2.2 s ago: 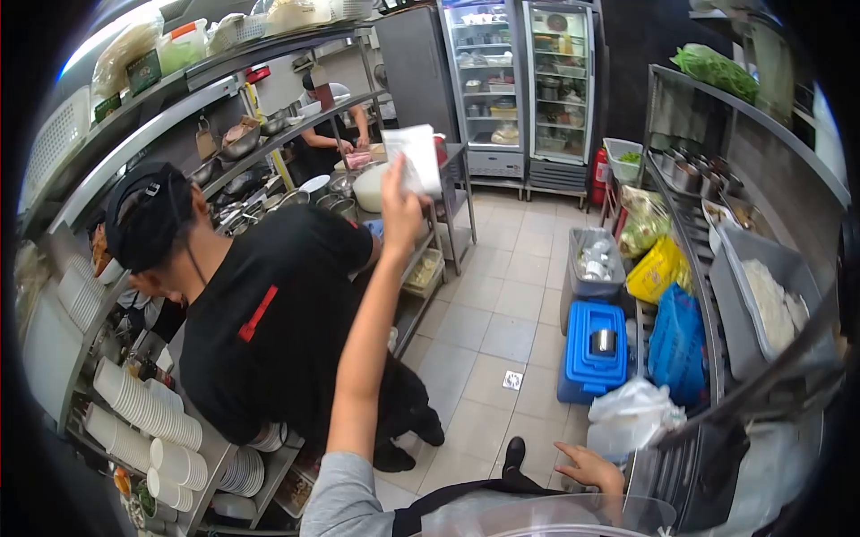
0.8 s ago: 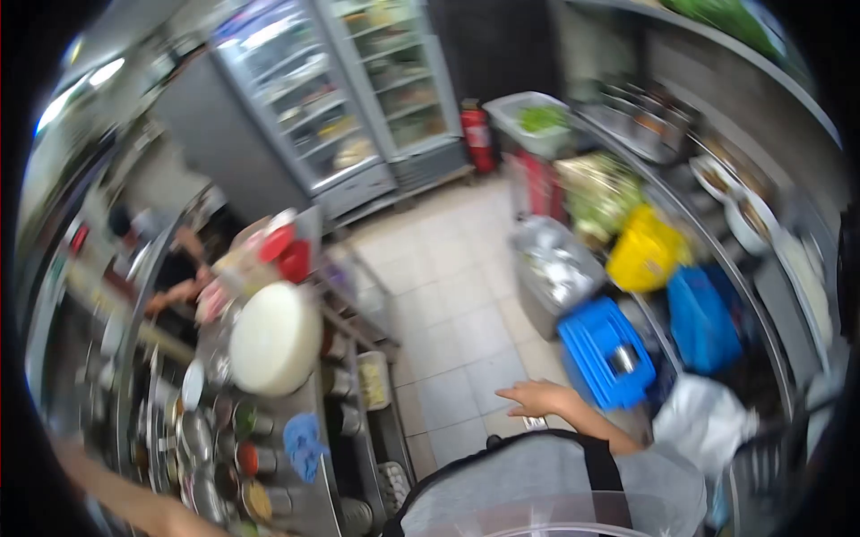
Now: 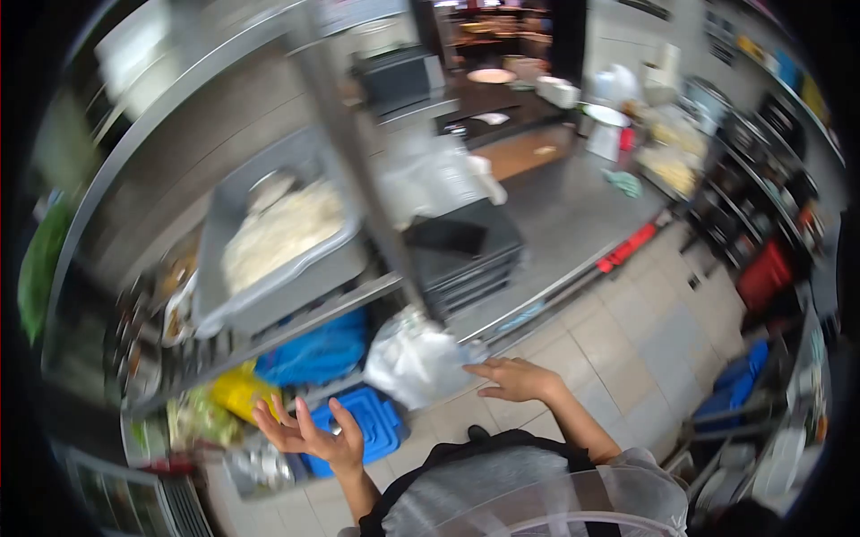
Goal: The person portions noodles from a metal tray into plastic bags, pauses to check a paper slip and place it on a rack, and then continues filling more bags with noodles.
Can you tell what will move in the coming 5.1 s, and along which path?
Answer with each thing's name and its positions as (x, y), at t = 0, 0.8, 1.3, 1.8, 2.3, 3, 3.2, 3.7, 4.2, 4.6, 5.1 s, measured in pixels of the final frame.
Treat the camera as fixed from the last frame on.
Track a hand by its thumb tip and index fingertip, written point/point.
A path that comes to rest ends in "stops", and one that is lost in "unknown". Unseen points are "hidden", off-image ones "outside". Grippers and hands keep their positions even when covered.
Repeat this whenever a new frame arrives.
clear plastic portion bag: hidden (668, 157) (668, 157) (668, 157) (668, 157) (659, 160) (671, 152) (690, 153) (687, 164) (688, 164) (697, 167)
left hand: (323, 402)/(289, 396) (645, 328)/(655, 355) (737, 319)/(741, 340) (747, 241)/(751, 257) (735, 190)/(739, 192) (665, 161)/(661, 163) (676, 147)/(666, 155) (681, 140)/(679, 141) (693, 157)/(684, 157) (695, 160)/(691, 163) (702, 164)/(700, 165)
right hand: (480, 394)/(467, 366) (745, 276)/(689, 290) (808, 271)/(782, 266) (756, 196)/(749, 205) (731, 192)/(728, 186) (682, 165)/(675, 155) (692, 151)/(681, 142) (693, 145)/(683, 145) (697, 131)/(685, 129) (693, 127)/(678, 125) (692, 120)/(675, 117)

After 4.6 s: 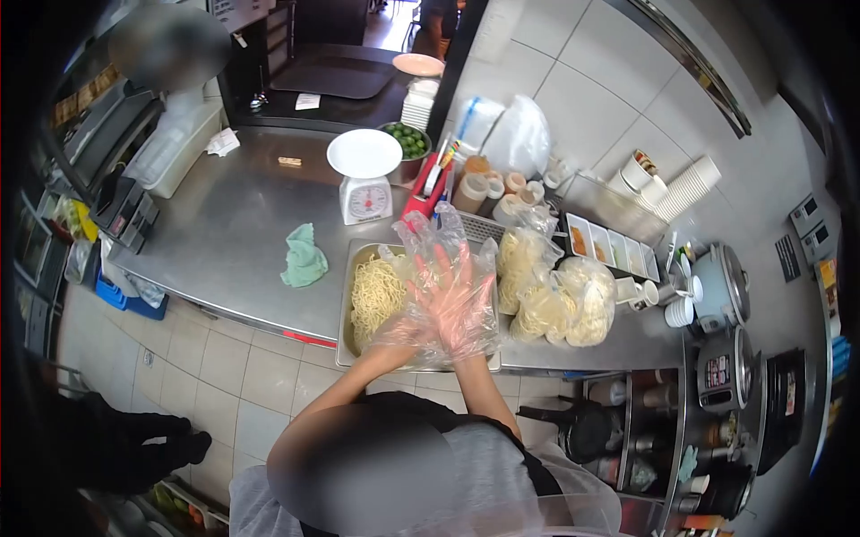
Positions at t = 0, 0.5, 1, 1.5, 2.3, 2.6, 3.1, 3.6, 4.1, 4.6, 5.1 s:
clear plastic portion bag: (406, 326) (418, 349) (396, 296) (423, 335) (422, 296) (377, 297) (419, 271) (348, 276) (320, 290) (325, 289) (328, 289)
handful of yellow noodles: hidden hidden hidden hidden hidden hidden hidden hidden (443, 285) (441, 296) (443, 308)
left hand: (431, 335)/(432, 332) (445, 357)/(441, 352) (357, 285)/(396, 272) (433, 358)/(418, 308) (408, 315)/(412, 304) (345, 277)/(346, 274) (373, 335)/(380, 329) (316, 303)/(316, 284) (293, 324)/(282, 291) (292, 324)/(282, 288) (297, 325)/(289, 291)
right hand: (497, 274)/(464, 243) (519, 262)/(481, 225) (458, 291)/(463, 252) (412, 343)/(406, 317) (417, 326)/(415, 293) (403, 361)/(395, 325) (422, 359)/(431, 294) (433, 347)/(446, 283) (455, 307)/(456, 273) (443, 310)/(435, 279) (443, 325)/(455, 288)

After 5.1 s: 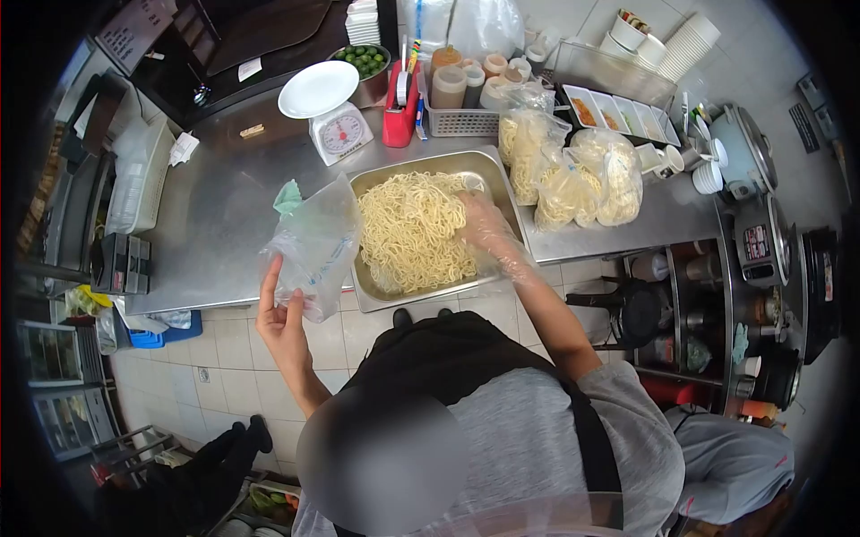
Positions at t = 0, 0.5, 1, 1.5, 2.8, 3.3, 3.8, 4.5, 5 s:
clear plastic portion bag: (317, 244) (325, 240) (316, 243) (352, 236) (351, 276) hidden hidden (405, 181) (402, 197)
handful of yellow noodles: (454, 217) (504, 146) (453, 189) (450, 213) (473, 3) hidden hidden (413, 160) (400, 172)
left hand: (298, 295)/(278, 263) (303, 287)/(284, 253) (301, 297)/(280, 259) (319, 283)/(302, 240) (299, 310)/(304, 255) unknown
right hand: (459, 236)/(461, 192) (520, 150)/(530, 91) (456, 221)/(447, 170) (452, 239)/(474, 190) unknown

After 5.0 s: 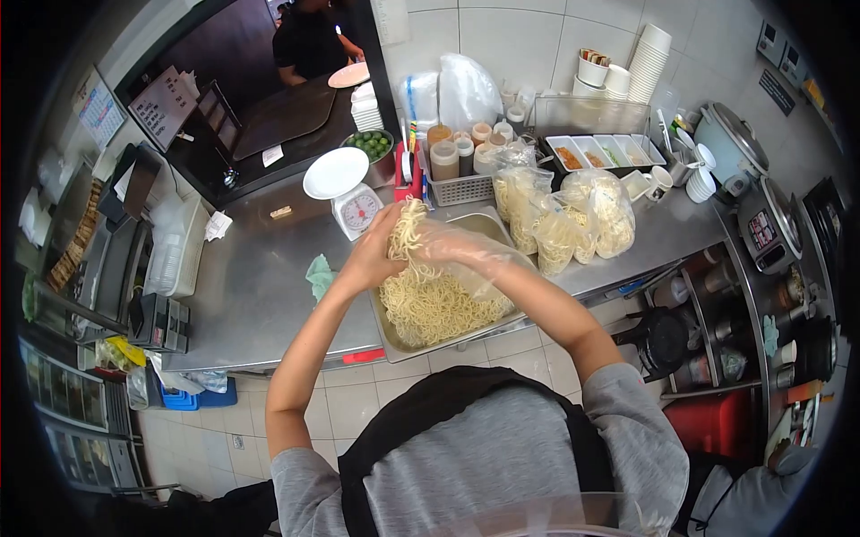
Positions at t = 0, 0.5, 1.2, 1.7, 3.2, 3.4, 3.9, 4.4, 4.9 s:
clear plastic portion bag: (411, 255) (396, 243) (384, 252) (383, 257) (352, 194) (325, 155) (350, 166) (350, 158) (350, 158)
handful of yellow noodles: (408, 235) (398, 238) (385, 265) (383, 266) (356, 208) (325, 166) (339, 168) (341, 160) (341, 160)
left hand: (402, 262)/(405, 204) (378, 243)/(372, 201) (363, 247)/(362, 212) (355, 256)/(360, 232) (313, 166)/(320, 148) (302, 133)/(305, 117) (369, 184)/(365, 160) (470, 303)/(472, 302) (371, 215)/(371, 193)
right hand: (415, 256)/(404, 242) (394, 232)/(384, 197) (365, 232)/(363, 219) (396, 259)/(376, 244) (432, 173)/(424, 134) (467, 216)/(459, 179) (504, 226)/(499, 191) (505, 213)/(497, 196) (508, 235)/(505, 215)

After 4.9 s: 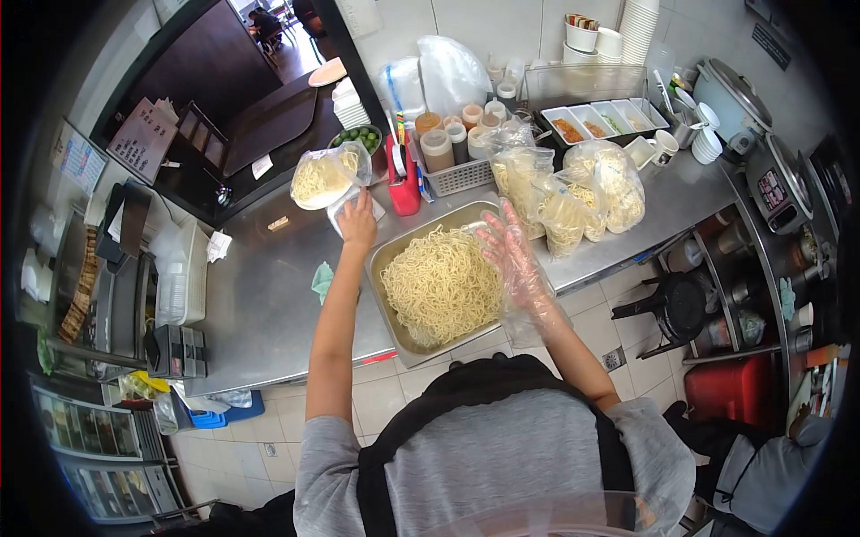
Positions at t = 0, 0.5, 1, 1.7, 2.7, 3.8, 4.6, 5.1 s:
clear plastic portion bag: (329, 173) (329, 173) (304, 175) (372, 261) (376, 259) (303, 194) (309, 178) (308, 177)
handful of yellow noodles: (318, 179) (318, 179) (308, 179) (376, 278) (379, 278) (309, 207) (303, 185) (306, 183)
white kitchen dial scale: (344, 204) (324, 212) stops
left hand: (368, 217)/(365, 194) (359, 196)/(359, 184) (289, 165)/(278, 147) (363, 246)/(366, 203) (373, 244)/(371, 192) (275, 164)/(272, 136) (323, 178)/(322, 152) (311, 175)/(304, 150)
right hand: (512, 230)/(506, 205) (498, 253)/(500, 223) (496, 280)/(493, 262) (466, 196)/(446, 181) (401, 246)/(377, 200) (447, 138)/(446, 125) (475, 220)/(475, 212) (464, 221)/(462, 212)

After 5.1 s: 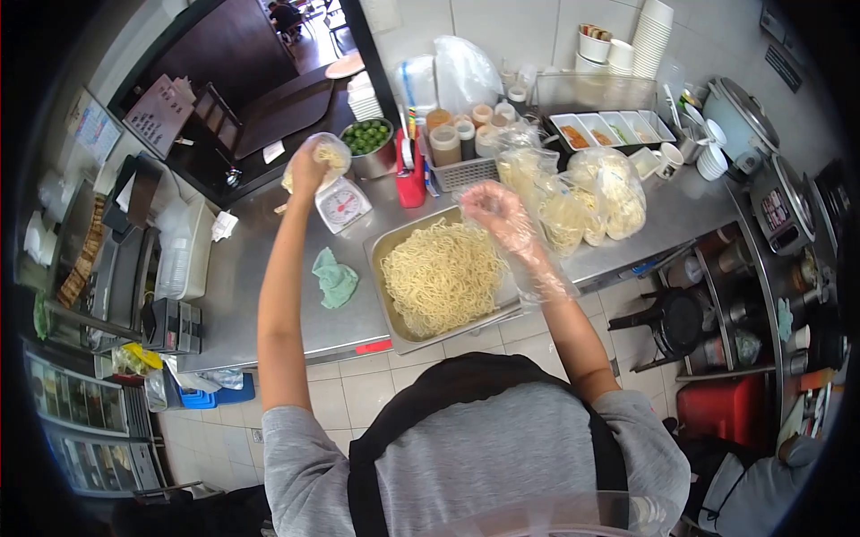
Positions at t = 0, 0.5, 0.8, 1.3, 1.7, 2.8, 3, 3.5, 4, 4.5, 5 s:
clear plastic portion bag: (318, 161) (359, 184) (406, 214) (395, 207) (298, 154) (317, 163) stops
handful of yellow noodles: (316, 166) (365, 198) (412, 230) (399, 221) (299, 164) (309, 170) stops
left hand: (321, 160)/(317, 135) (338, 162)/(334, 133) (387, 196)/(392, 162) (364, 187)/(372, 154) (285, 129)/(284, 110) (409, 216)/(408, 215) (412, 216)/(412, 216) (412, 213)/(412, 212) (437, 201)/(445, 200) (447, 192)/(449, 190) (402, 184)/(410, 166)
right hand: (465, 210)/(464, 201) (429, 96)/(424, 83) (377, 14)/(376, 3) (393, 130)/(371, 101) (492, 168)/(477, 141) (503, 271)/(504, 257) (499, 285)/(500, 272) (508, 276)/(509, 262) (477, 219)/(476, 203) (549, 262)/(548, 250) (485, 288)/(495, 275)

